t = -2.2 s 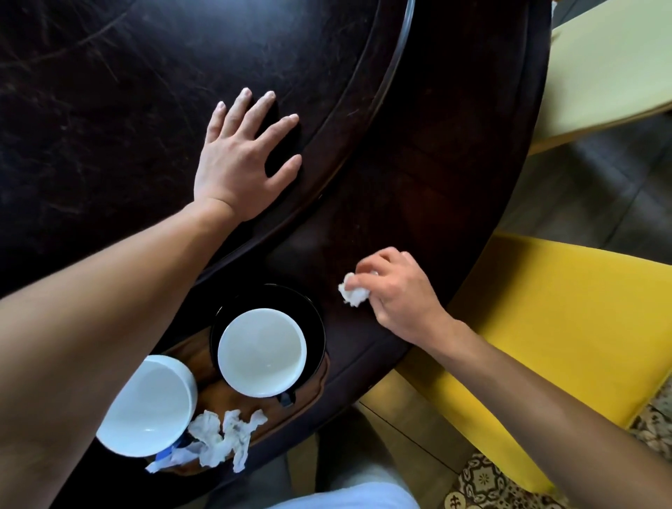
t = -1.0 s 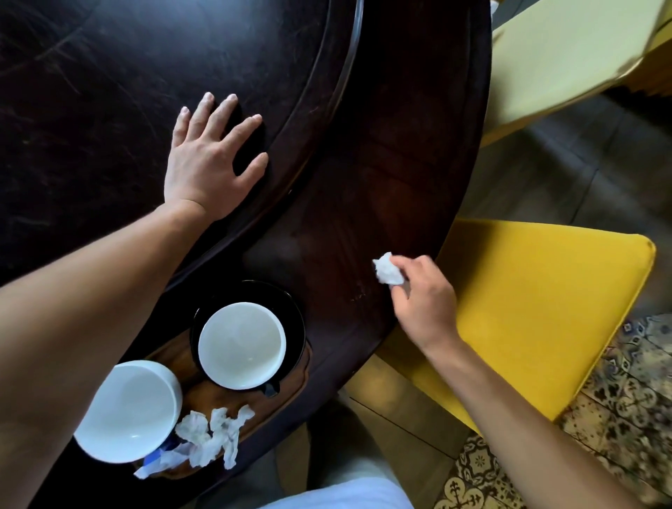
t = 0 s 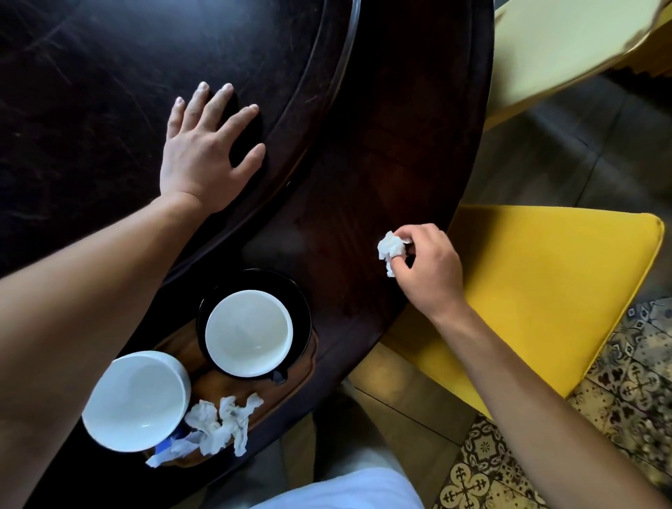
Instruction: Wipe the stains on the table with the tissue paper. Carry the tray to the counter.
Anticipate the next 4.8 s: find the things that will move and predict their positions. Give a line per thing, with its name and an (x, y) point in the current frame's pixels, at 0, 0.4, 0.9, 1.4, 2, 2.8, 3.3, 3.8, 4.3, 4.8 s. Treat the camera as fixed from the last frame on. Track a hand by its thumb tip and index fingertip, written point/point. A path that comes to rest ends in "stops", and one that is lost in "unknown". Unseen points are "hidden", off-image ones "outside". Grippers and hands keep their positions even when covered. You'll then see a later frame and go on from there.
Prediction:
crumpled white tissue wad: (392, 251) (351, 282) (375, 311) (374, 304) (327, 345) (229, 424) (225, 403) (225, 396) stops
left hand: (260, 145)/(248, 103) (261, 142)/(248, 101) (257, 143)/(247, 103) (258, 145)/(248, 106) (84, 264)/(48, 219) (79, 286)/(32, 229) (82, 282)/(38, 226) (91, 279)/(45, 225) (84, 279)/(53, 237) (54, 411)/(17, 382)
right hand: (396, 255)/(398, 238) (363, 291)/(349, 270) (383, 311)/(367, 303) (381, 310)/(374, 297) (326, 357)/(330, 334) (229, 444)/(226, 423) (226, 419)/(222, 400) (234, 413)/(228, 398) (248, 431)/(254, 403) (304, 382)/(322, 333)

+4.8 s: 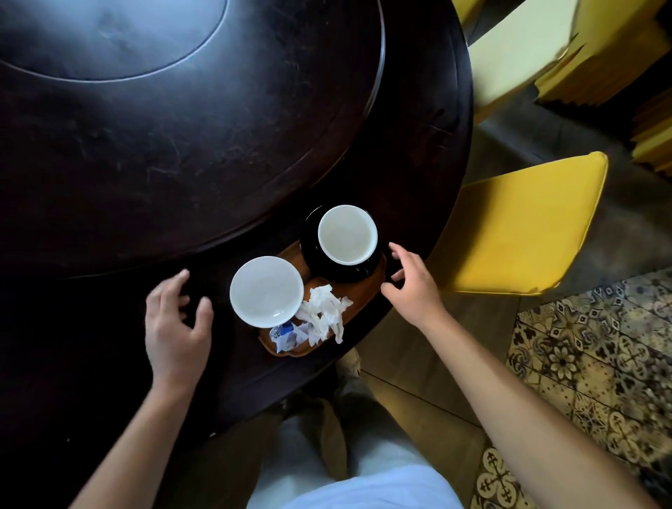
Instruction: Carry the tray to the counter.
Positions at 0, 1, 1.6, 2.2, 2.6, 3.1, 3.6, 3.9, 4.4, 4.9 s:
crumpled white tissue wad: (322, 301) (322, 301) (322, 298) (331, 273) (369, 239) (463, 224) outside outside outside hidden
wooden tray with dishes: (315, 290) (315, 291) (316, 290) (321, 264) (356, 236) (432, 222) (614, 229) outside outside hidden
left hand: (205, 301)/(187, 272) (253, 330)/(252, 307) (254, 327)/(245, 300) (244, 289)/(242, 261) (230, 228)/(229, 181) (243, 197)/(256, 123) (380, 248)/(424, 141) (558, 285)/(598, 181) outside unknown
right hand: (382, 282)/(391, 244) (365, 278)/(376, 233) (378, 274)/(372, 239) (398, 255)/(394, 218) (468, 243)/(465, 192) (611, 258)/(597, 178) outside outside outside unknown

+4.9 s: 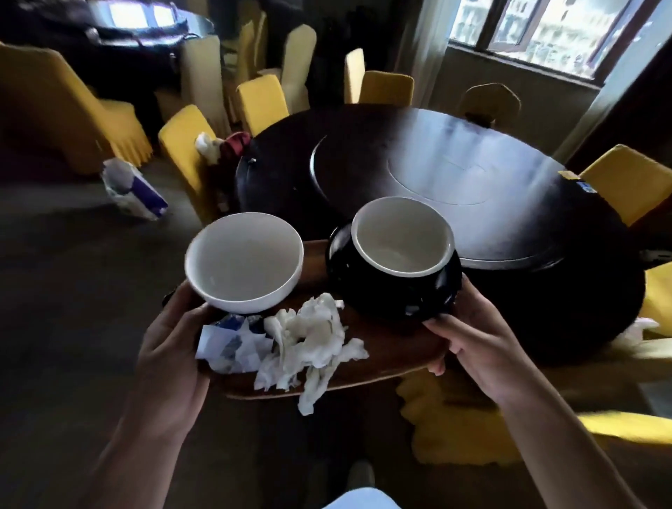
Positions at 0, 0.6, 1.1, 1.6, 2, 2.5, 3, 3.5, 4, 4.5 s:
crumpled white tissue wad: (320, 322) outside hidden hidden hidden hidden hidden hidden hidden hidden
wooden tray with dishes: (321, 317) outside hidden hidden hidden hidden hidden hidden hidden hidden
left hand: (216, 314)/(229, 279) outside unknown
right hand: (422, 318)/(416, 272) outside unknown

